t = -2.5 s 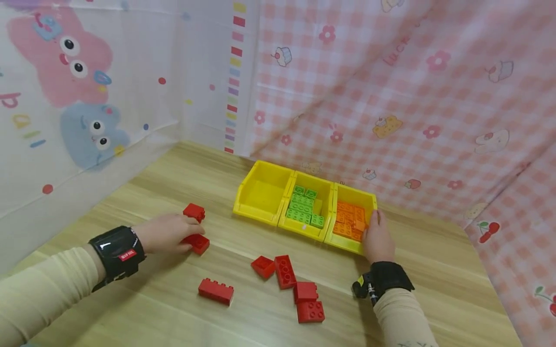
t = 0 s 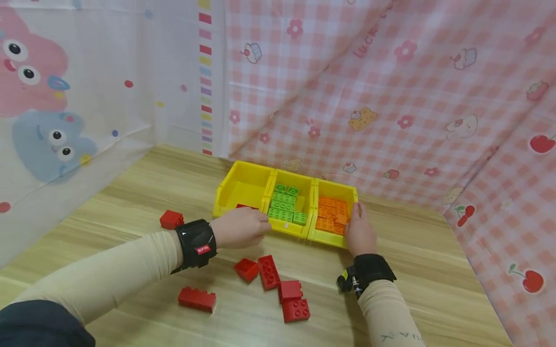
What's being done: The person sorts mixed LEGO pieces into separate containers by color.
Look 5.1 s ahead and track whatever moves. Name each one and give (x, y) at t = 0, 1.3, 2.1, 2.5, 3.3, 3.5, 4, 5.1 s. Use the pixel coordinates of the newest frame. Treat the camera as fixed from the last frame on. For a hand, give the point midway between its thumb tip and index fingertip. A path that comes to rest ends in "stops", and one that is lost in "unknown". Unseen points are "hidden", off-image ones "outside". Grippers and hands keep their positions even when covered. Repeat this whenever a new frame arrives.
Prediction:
small square red brick: (171, 220) (171, 220) (171, 220) (171, 220) (171, 220) (171, 221) (169, 223) (233, 198)
long red brick: (268, 272) (255, 261) (248, 198) (254, 200) (252, 203) stops
left hand: (265, 233) (253, 258) (245, 199) (250, 198) (250, 199) (239, 195) (174, 208) (234, 196)

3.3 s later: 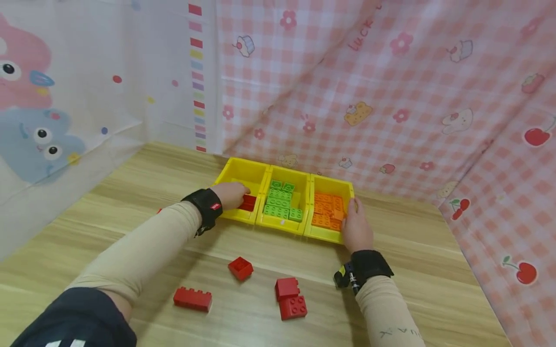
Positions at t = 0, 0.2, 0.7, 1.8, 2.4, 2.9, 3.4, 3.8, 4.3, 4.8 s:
small square red brick: (160, 210) (160, 214) (160, 223) (227, 196) (229, 202) (226, 201) stops
small square red brick: (288, 287) (288, 287) (288, 287) (288, 287) (288, 287) (288, 287) (288, 287) (290, 288) (283, 281) (239, 222)
left hand: (245, 196) (234, 192) (168, 207) (228, 194) (229, 200) (228, 205) (261, 257) (286, 284) (282, 274) (241, 219)

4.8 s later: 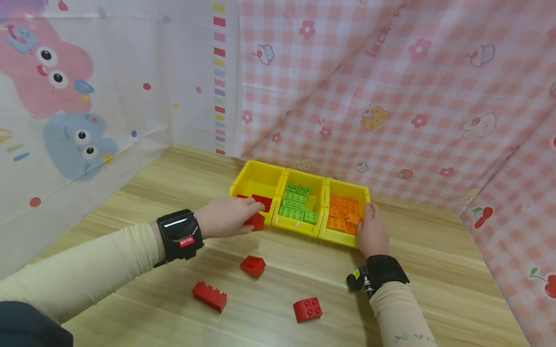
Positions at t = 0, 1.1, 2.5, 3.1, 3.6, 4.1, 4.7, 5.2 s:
small square red brick: (255, 222) hidden (245, 191) stops
long red brick: (209, 296) (209, 296) (209, 298) (209, 299) (246, 217) (260, 201) stops
left hand: (258, 219) (254, 191) (220, 289) (216, 295) (246, 220) (259, 203) (260, 205) (255, 250)

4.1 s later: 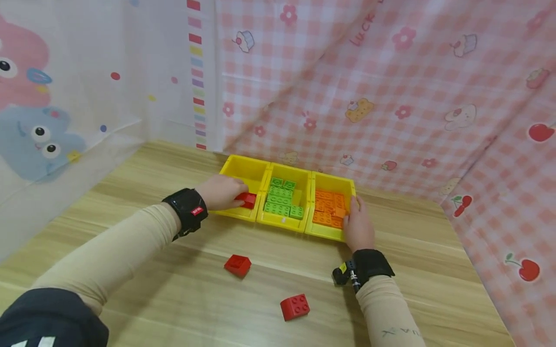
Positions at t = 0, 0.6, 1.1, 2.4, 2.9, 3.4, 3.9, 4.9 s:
small sloped red brick: (237, 265) (237, 265) (237, 265) (251, 188) (253, 189) stops
left hand: (244, 200) (245, 202) (241, 250) (254, 190) (259, 187) (259, 186) (263, 203) (296, 305)

